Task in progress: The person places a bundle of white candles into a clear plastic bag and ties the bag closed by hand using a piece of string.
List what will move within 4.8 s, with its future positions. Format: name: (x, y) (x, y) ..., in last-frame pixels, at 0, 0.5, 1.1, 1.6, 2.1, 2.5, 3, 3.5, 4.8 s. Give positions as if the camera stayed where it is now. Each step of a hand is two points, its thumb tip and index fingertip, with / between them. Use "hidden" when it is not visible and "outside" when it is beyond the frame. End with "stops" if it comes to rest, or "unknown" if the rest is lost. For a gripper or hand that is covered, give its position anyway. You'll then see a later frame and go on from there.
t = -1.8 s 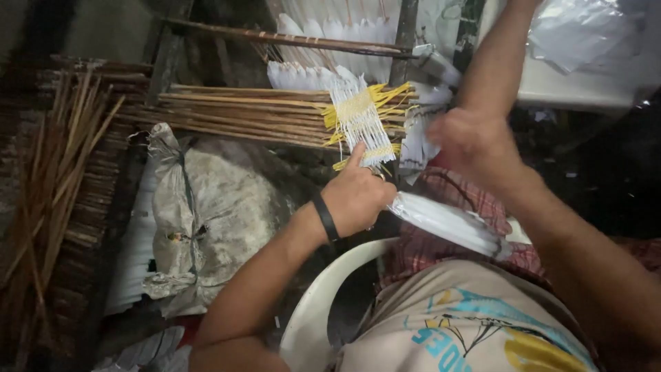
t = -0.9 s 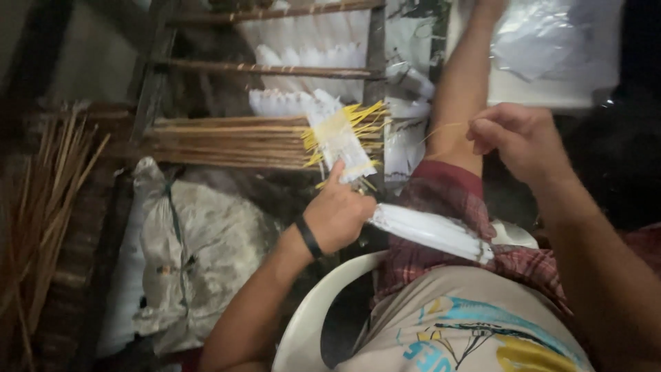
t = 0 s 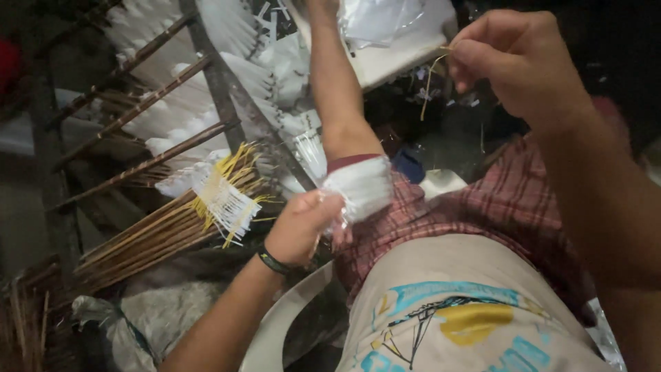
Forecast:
bagged bundle of white candles: (356, 190) (356, 172) (344, 176) (358, 175) (375, 173) (372, 177) (370, 179) (368, 213) (365, 213)
piece of yellow string: (431, 72) (418, 135) (379, 189) (369, 213) (369, 216) (372, 219) (369, 221) hidden hidden
left hand: (342, 200)/(344, 217) (341, 173)/(343, 184) (345, 179)/(360, 191) (352, 186)/(350, 196) (355, 190)/(353, 201) (360, 193)/(359, 208) (362, 194)/(363, 202) (354, 229)/(346, 237) (335, 240)/(334, 240)
right hand: (450, 48)/(451, 59) (446, 130)/(454, 145) (394, 179)/(395, 186) (531, 181)/(533, 184) (628, 235)/(614, 192) (526, 191)/(521, 178) (382, 227)/(373, 224) (345, 191)/(352, 191) (303, 205)/(302, 199)

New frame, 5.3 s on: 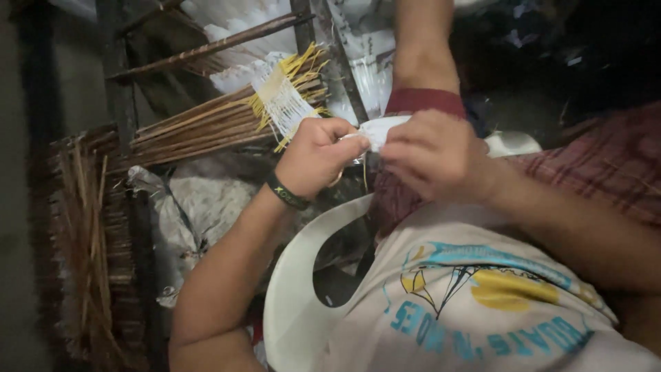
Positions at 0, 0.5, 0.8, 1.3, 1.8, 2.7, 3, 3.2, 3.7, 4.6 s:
bagged bundle of white candles: (387, 133) (409, 162) (412, 155) (397, 117) (418, 154) (418, 153) (421, 160) stops
piece of yellow string: (365, 170) hidden hidden hidden hidden (444, 103) (439, 108) (435, 108) hidden hidden
left hand: (363, 142)/(361, 148) (376, 164)/(372, 170) (371, 165)/(366, 170) (384, 118)/(383, 123) (407, 136)/(392, 142) (399, 126)/(418, 113) (419, 142)/(414, 130) (415, 136)/(418, 129) (436, 125)/(438, 115) (420, 123)/(425, 115)
right hand: (384, 163)/(380, 154) (363, 123)/(363, 119) (341, 137)/(334, 146) (392, 159)/(384, 154) (433, 119)/(427, 118) (439, 104)/(442, 99) (428, 110)/(432, 106) (425, 110)/(425, 107) (424, 127)/(420, 124) (435, 117)/(430, 122)

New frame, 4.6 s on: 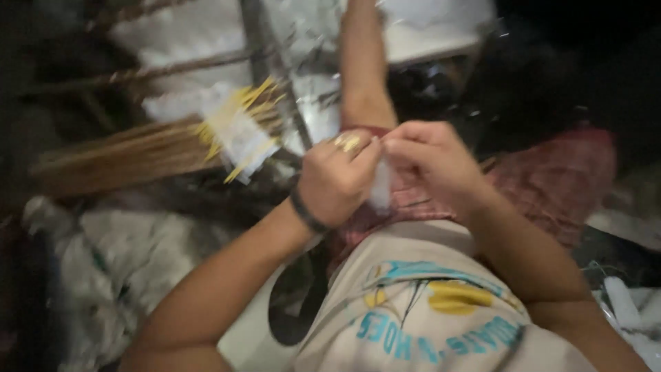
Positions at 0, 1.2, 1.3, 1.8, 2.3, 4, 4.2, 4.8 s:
bagged bundle of white candles: (379, 186) (364, 180) (364, 183) (369, 194) (376, 183) hidden hidden hidden
left hand: (377, 151)/(381, 145) (368, 142)/(366, 142) (369, 144)/(369, 145) (378, 151)/(369, 159) (378, 148)/(383, 148) (374, 206)/(358, 202) (379, 213)/(369, 195) (368, 207)/(372, 209)
right hand: (387, 147)/(382, 152) (377, 161)/(374, 160) (376, 159)/(373, 157) (382, 147)/(383, 153) (389, 152)/(382, 153) unknown

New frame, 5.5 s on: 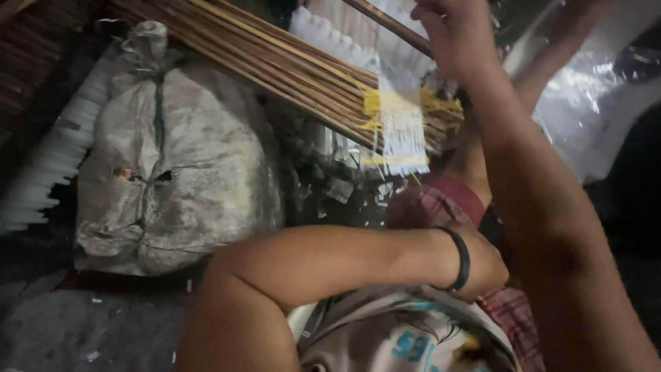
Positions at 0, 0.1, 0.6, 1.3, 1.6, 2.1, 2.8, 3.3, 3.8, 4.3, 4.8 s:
bundle of white taper candles: hidden hidden hidden hidden hidden (495, 10) (575, 235) (589, 283) (625, 298) (647, 309) (625, 301)
clear plastic bag: hidden hidden hidden hidden hidden hidden hidden hidden (570, 116) (564, 118) (593, 135)
left hand: (475, 281)/(476, 288) (479, 282)/(477, 287) (468, 285)/(467, 288) (464, 292)/(462, 269) (470, 286)/(457, 272) (532, 107)/(559, 77) (584, 293)/(583, 255) (577, 256)/(559, 235) (528, 135)/(543, 121) (533, 132)/(533, 128) (590, 125)/(591, 122)
right hand: (423, 11)/(422, 8) (404, 5)/outside (391, 7)/(393, 12) (472, 70)/(460, 61) (469, 30)/(463, 40) (593, 139)/(599, 142) (550, 283)/(545, 242) (598, 290)/(600, 248) (630, 302)/(625, 272) (656, 314)/(641, 280) (633, 303)/(623, 275)

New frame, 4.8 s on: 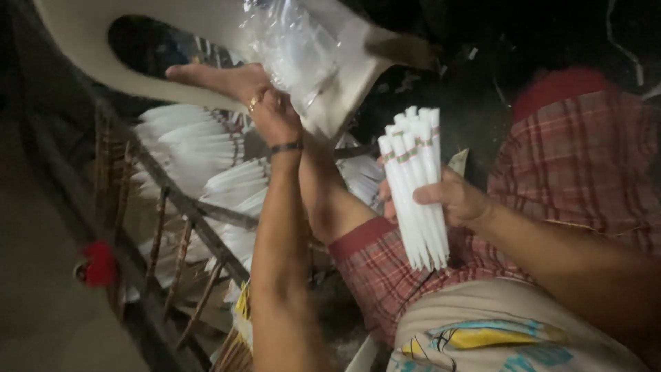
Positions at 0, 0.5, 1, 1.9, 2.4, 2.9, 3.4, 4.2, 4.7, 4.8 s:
bundle of white taper candles: (417, 188) (413, 193) (417, 197) (410, 196) (412, 192) (414, 198) (410, 196) (417, 192) (416, 208) (417, 209)
clear plastic bag: (303, 75) (350, 254) (347, 243) (328, 247) (312, 212) (312, 211) (354, 203) (355, 201) (354, 189) (360, 185)
left hand: (286, 96)/(283, 99) (372, 302)/(357, 293) (367, 257)/(355, 264) (338, 243)/(336, 245) (296, 221)/(298, 215) (294, 205)/(297, 215) (335, 206)/(339, 206) (323, 199)/(329, 195) (316, 196)/(317, 195) (323, 199)/(325, 195)
right hand: (410, 196)/(386, 180) (416, 190)/(384, 161) (414, 192)/(389, 166) (406, 195)/(381, 167) (407, 198)/(380, 171) (412, 201)/(380, 177) (406, 199)/(383, 180) (419, 193)/(383, 168) (423, 210)/(384, 188) (425, 213)/(384, 193)

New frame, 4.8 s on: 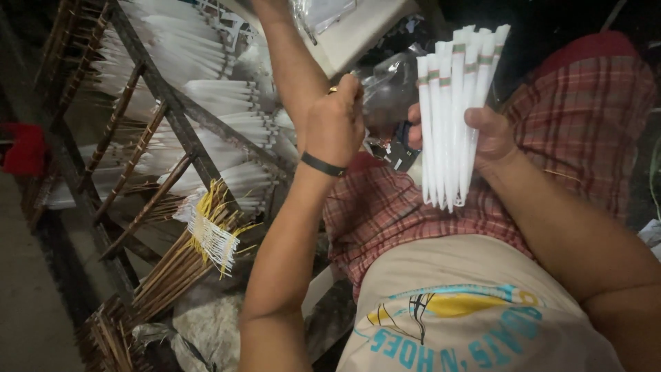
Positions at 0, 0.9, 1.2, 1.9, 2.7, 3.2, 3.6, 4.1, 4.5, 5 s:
bundle of white taper candles: (454, 116) (444, 120) (444, 119) (436, 127) (431, 135) (416, 223) (429, 210) (424, 211) (406, 218) (319, 186)
clear plastic bag: (388, 95) (391, 122) (389, 129) (387, 108) (382, 127) (373, 133) (355, 144) (364, 141) (358, 159) (322, 187)
left hand: (344, 101)/(350, 94) (374, 122)/(374, 119) (377, 121)/(375, 129) (406, 125)/(401, 122) (360, 138)/(367, 131) (363, 160)/(359, 128) (362, 182)/(366, 154) (377, 179)/(384, 143) (362, 199)/(365, 163) (322, 189)/(323, 178)
right hand: (467, 116)/(420, 97) (447, 114)/(418, 98) (447, 114)/(418, 97) (437, 119)/(414, 101) (430, 134)/(407, 116) (418, 195)/(383, 232) (431, 179)/(395, 209) (394, 206)/(402, 161) (381, 200)/(379, 187) (342, 174)/(331, 158)

